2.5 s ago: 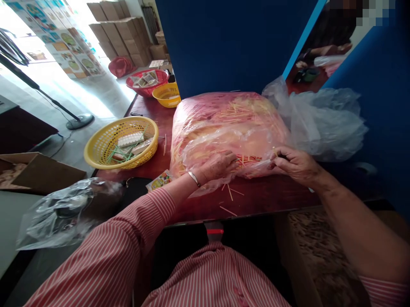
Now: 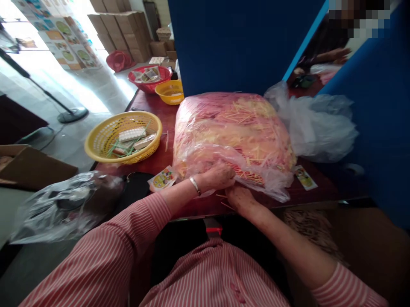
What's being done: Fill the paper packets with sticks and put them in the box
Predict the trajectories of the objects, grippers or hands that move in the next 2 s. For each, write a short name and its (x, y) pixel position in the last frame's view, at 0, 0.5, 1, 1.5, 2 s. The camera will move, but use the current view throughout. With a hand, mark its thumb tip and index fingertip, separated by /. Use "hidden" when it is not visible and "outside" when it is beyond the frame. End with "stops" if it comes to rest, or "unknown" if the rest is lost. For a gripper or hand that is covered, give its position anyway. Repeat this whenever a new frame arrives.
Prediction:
few loose thin sticks: (224, 197) (231, 190) (236, 178) hidden hidden
left hand: (232, 179)/(227, 183) (226, 191)/(228, 194) (221, 194)/(224, 196) (227, 179)/(233, 181) (223, 138)/(226, 135)

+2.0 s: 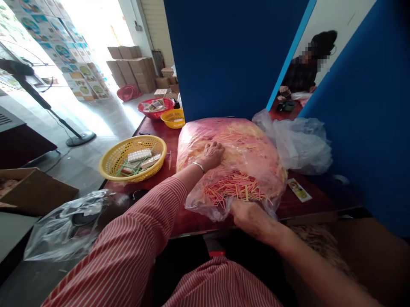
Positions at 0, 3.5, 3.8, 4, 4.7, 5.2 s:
left hand: (221, 155)/(223, 153) (227, 132)/(226, 129) (242, 203)/(238, 199) (231, 219)/(231, 213) (165, 196)/(165, 191) (166, 193)/(168, 191)
right hand: (238, 208)/(234, 210) (252, 153)/(247, 147) unknown

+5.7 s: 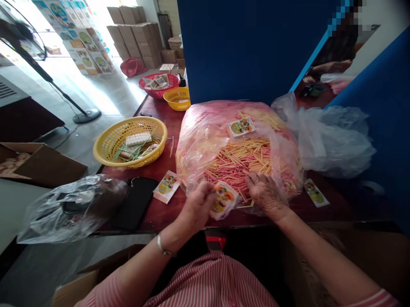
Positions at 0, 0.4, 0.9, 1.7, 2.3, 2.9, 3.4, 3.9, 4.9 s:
printed paper packet: (222, 200) (228, 199) (224, 191) (235, 196) (234, 194) (232, 192) (234, 183) (232, 182) (235, 184)
bunch of pink and yellow sticks: hidden hidden (256, 173) (269, 158) (252, 167) (251, 167) (243, 167) (237, 169) hidden
left hand: (215, 195)/(214, 196) (228, 193)/(225, 194) (219, 184)/(220, 189) (234, 189)/(233, 194) (234, 188)/(234, 192) (235, 182)/(233, 186) (234, 177)/(233, 177) (234, 175)/(233, 177) (233, 179)/(232, 181)
right hand: (250, 186)/(244, 179) (245, 185)/(242, 180) (252, 175)/(246, 173) (264, 158)/(263, 158) (248, 167)/(240, 169) (248, 165)/(239, 167) (250, 161)/(241, 158) (237, 165)/(237, 154) (249, 165)/(238, 159)

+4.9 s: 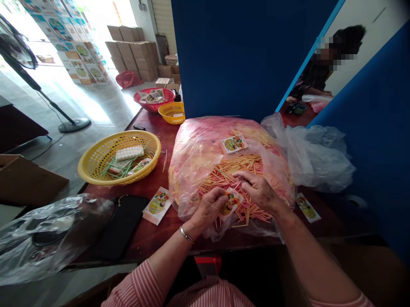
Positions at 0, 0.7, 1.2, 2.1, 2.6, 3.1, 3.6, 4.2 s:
printed paper packet: (231, 203) (229, 202) (229, 197) (229, 198) (231, 201) (231, 206) (233, 211) (231, 212)
left hand: (229, 197)/(227, 199) (232, 196)/(229, 197) (228, 194)/(229, 195) (232, 197)/(228, 195) (232, 200)/(232, 199) (230, 200)/(229, 205) (233, 203)/(230, 209) (233, 203)/(232, 207)
right hand: (243, 182)/(233, 176) (244, 183)/(242, 183) (240, 189)/(237, 190) (246, 182)/(238, 182) (245, 189)/(236, 182) (247, 188)/(243, 193) (249, 195)/(241, 196) (253, 197)/(245, 194)

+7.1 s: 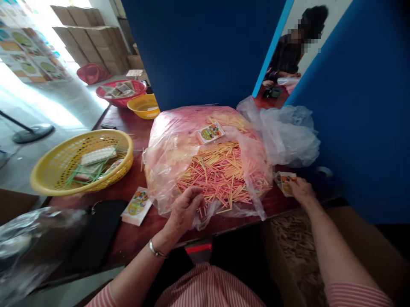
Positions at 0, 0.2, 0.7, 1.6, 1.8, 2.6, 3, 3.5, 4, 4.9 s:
printed paper packet: (286, 183) (279, 195) hidden hidden hidden (273, 197) stops
printed paper packet: (137, 205) (137, 205) (140, 203) (143, 206) (144, 205) (197, 197) (204, 203) (206, 202) (202, 205) (292, 188)
bunch of pink and yellow sticks: hidden hidden hidden (242, 167) (243, 168) (242, 159) (227, 170) (225, 173) (214, 182) hidden
left hand: (202, 196)/(203, 192) (183, 206)/(184, 201) (135, 207)/(134, 203) (139, 201)/(137, 199) (139, 200)/(138, 201) (197, 198)/(199, 202) (212, 196)/(209, 199) (210, 198)/(206, 202) (213, 199)/(209, 198) (177, 196)/(173, 189)
right hand: (288, 182)/(288, 184) (281, 187)/(281, 184) (246, 175)/(237, 175) (241, 172)/(238, 171) (239, 171)/(237, 170) (242, 155)/(239, 158) (228, 167)/(226, 167) (227, 170)/(222, 171) (213, 182)/(209, 177) (289, 185)/(288, 183)

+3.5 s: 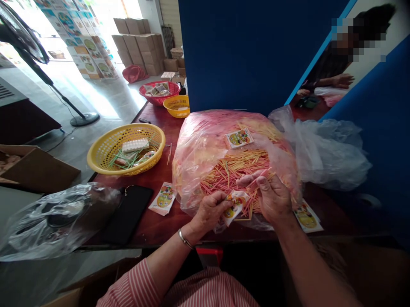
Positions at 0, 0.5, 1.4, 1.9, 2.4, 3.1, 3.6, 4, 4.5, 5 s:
printed paper packet: (234, 206) (234, 208) (330, 211) (314, 217) stops
printed paper packet: (164, 197) (164, 197) (164, 197) (167, 195) (167, 195) (150, 182) (216, 202) (231, 210) stops
bunch of pink and yellow sticks: (256, 181) (241, 187) hidden hidden hidden hidden hidden hidden hidden hidden
bunch of pink and yellow sticks: hidden hidden hidden hidden hidden (268, 179) (272, 171) (270, 172) (253, 185) (243, 187)
left hand: (233, 203)/(228, 206) (237, 204)/(232, 203) (203, 194)/(199, 186) (164, 199)/(161, 196) (163, 194)/(162, 192) (146, 184)/(147, 183) (219, 197)/(216, 199) (230, 206)/(230, 210) (233, 209)/(232, 212) (234, 209)/(232, 208)
right hand: (258, 178)/(252, 178) (241, 187)/(236, 181) (321, 207)/(320, 204) (271, 190)/(261, 184) (267, 187)/(262, 183) (266, 180)/(263, 180) (269, 168)/(265, 169) (266, 172)/(260, 172) (251, 182)/(246, 184) (237, 190)/(234, 188)

